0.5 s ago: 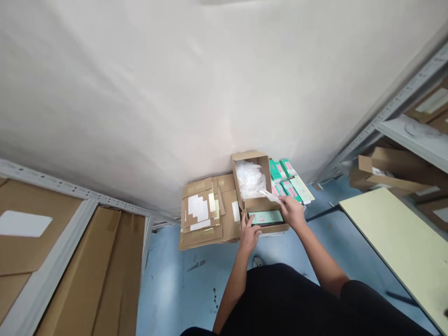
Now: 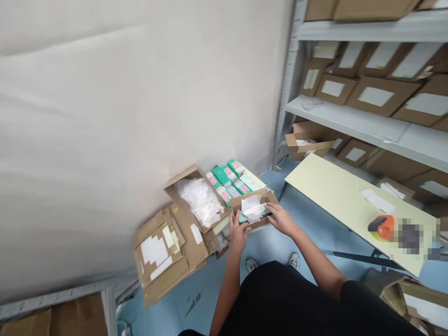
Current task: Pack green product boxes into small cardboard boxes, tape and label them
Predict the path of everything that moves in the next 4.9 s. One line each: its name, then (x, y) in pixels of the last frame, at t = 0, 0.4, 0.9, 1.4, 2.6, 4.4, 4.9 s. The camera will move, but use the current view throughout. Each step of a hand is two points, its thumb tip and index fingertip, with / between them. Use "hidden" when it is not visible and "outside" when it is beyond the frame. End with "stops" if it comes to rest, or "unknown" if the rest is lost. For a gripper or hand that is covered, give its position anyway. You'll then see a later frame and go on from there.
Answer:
small cardboard box: (253, 211) (304, 200) (345, 195) (343, 180) (340, 181) (356, 189) (357, 190)
white plastic packet: (252, 207) (300, 197) (341, 194) (343, 180) (343, 180) hidden hidden
orange and blue tape dispenser: (383, 228) (383, 228) (383, 228) (383, 228) (383, 228) (373, 219) (402, 211)
left hand: (248, 227)/(250, 226) (292, 214)/(293, 214) (327, 202)/(329, 203) (327, 184)/(331, 184) (320, 185)/(324, 182) (335, 198)/(347, 184) (338, 199)/(346, 184)
right hand: (269, 216)/(263, 206) (331, 208)/(327, 196) (370, 206)/(377, 195) (371, 198)/(380, 191) (343, 196)/(350, 196) (366, 215)/(368, 216) (398, 210)/(402, 207)

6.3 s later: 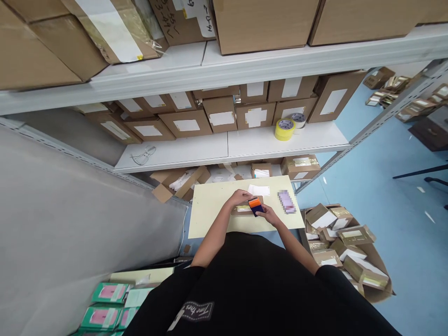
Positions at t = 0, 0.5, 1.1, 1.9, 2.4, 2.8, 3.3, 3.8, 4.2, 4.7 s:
small cardboard box: (244, 208) (244, 208) (244, 208) (244, 208) (244, 208) (244, 205) (245, 206) (245, 204) (238, 204) (213, 209)
orange and blue tape dispenser: (256, 206) (255, 206) (258, 205) (255, 204) (253, 204) (250, 201) (251, 202) (282, 202) (268, 202) (219, 208)
left hand: (254, 198)/(253, 198) (252, 197)/(253, 199) (238, 193)/(241, 195) (222, 198)/(222, 199) (226, 204)/(225, 207) (232, 203)/(231, 204) (236, 203)/(236, 203) (236, 202)/(236, 204) (228, 202)/(228, 206) (211, 203)/(214, 204)
right hand: (255, 213)/(255, 208) (256, 214)/(255, 209) (259, 209)/(259, 206) (255, 202)/(259, 201) (253, 204)/(258, 201) (253, 202)/(257, 201) (251, 203)/(259, 202) (281, 202)/(289, 202) (268, 202)/(277, 202) (224, 206)/(234, 207)

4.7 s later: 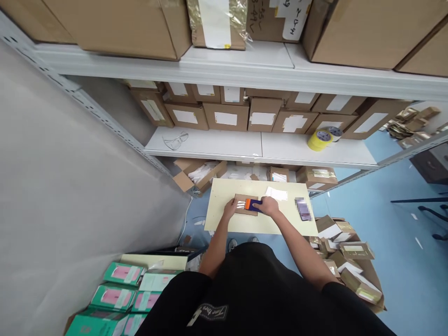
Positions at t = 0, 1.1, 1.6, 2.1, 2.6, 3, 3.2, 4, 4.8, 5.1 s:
small cardboard box: (245, 204) (238, 203) (237, 207) (258, 213) (244, 206) (234, 203) (240, 202) (245, 200) stops
orange and blue tape dispenser: (253, 204) (251, 204) (241, 208) (295, 225) (264, 207) (240, 197) (246, 198) (261, 206) (279, 214) (279, 214)
left hand: (238, 198)/(237, 200) (224, 196)/(221, 195) (229, 203)/(227, 200) (249, 205)/(245, 202) (231, 198)/(227, 196) (231, 193)/(229, 193) (235, 193)/(234, 193) (240, 193)/(236, 193) stops
right hand: (253, 204)/(261, 206) (249, 205)/(257, 207) (241, 208)/(248, 209) (294, 222)/(300, 225) (264, 206)/(272, 209) (238, 197)/(247, 197) (243, 197)/(253, 198) (261, 205)/(266, 206) (271, 212)/(273, 206) (250, 204)/(253, 197)

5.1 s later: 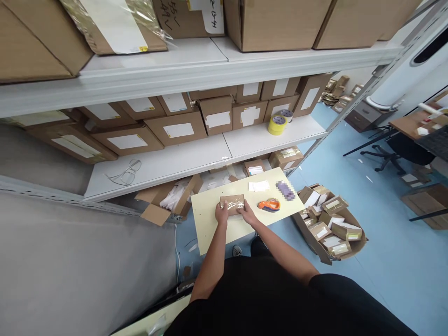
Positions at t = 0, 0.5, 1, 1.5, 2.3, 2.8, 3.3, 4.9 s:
white shipping label: hidden hidden hidden (259, 184) (256, 185) (254, 185) (260, 183) (283, 176)
left hand: (225, 201)/(224, 202) (234, 216)/(224, 204) (246, 219)/(241, 206) (243, 222)/(240, 207) (242, 221)/(240, 207) (242, 220)/(241, 207) (241, 220)/(241, 207) (273, 178)/(268, 178)
right hand: (239, 208)/(239, 199) (245, 212)/(247, 201) (259, 202)/(261, 191) (265, 186)/(268, 184) (259, 187)/(263, 185) (258, 189)/(255, 182) (263, 185)/(268, 181) (287, 177)/(286, 181)

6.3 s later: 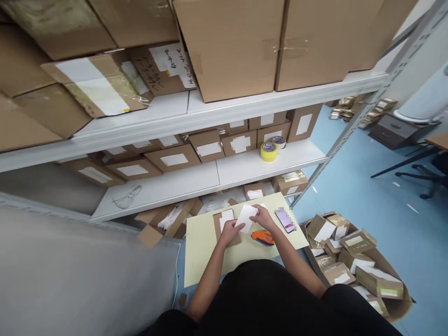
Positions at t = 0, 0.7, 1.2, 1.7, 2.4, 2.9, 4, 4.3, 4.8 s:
white shipping label: (246, 217) (228, 213) (231, 216) (239, 218) (230, 223) (181, 222) (192, 229) (210, 232) (219, 234)
left hand: (244, 222)/(244, 223) (233, 218)/(233, 218) (237, 221)/(229, 214) (234, 220)/(238, 222) (226, 223)/(227, 230) (176, 227)/(183, 227) (193, 246)/(196, 243) (204, 239)/(203, 239) (214, 241)/(211, 243)
right hand: (250, 218)/(250, 211) (243, 223)/(243, 225) (245, 224)/(244, 225) (242, 225)/(242, 226) (235, 223)/(239, 226) (220, 218)/(224, 215) (192, 238)/(197, 242) (208, 240)/(215, 244) (218, 241)/(223, 244)

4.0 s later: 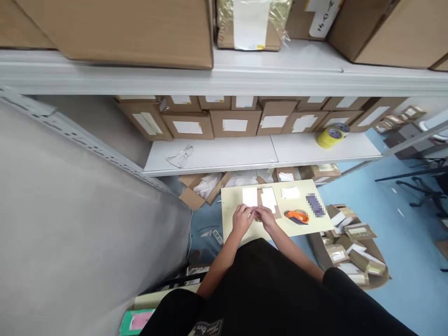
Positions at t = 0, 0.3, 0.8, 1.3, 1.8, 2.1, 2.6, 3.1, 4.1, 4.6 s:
small cardboard box: (268, 203) (268, 203) (268, 203) (268, 203) (268, 203) (268, 203) (268, 203) (266, 202) (249, 205) (270, 199)
white shipping label: (250, 197) (266, 203) (268, 206) (266, 208) (265, 208) (265, 208) (265, 209) (266, 208) hidden hidden
left hand: (253, 212)/(254, 211) (260, 208)/(256, 208) (262, 211)/(258, 213) (260, 215)/(258, 214) (258, 215)/(256, 214) (258, 215)/(257, 214) (258, 215)/(257, 214) (260, 213)/(257, 210) (250, 214)/(245, 207) (267, 212)/(264, 201)
right hand: (254, 205)/(255, 210) (268, 209)/(271, 214) (271, 212)/(272, 215) (271, 215)/(273, 212) (271, 215)/(272, 212) (270, 214)/(271, 212) (270, 214)/(271, 211) (271, 215)/(272, 214) (259, 215)/(257, 213) (277, 217)/(276, 210)

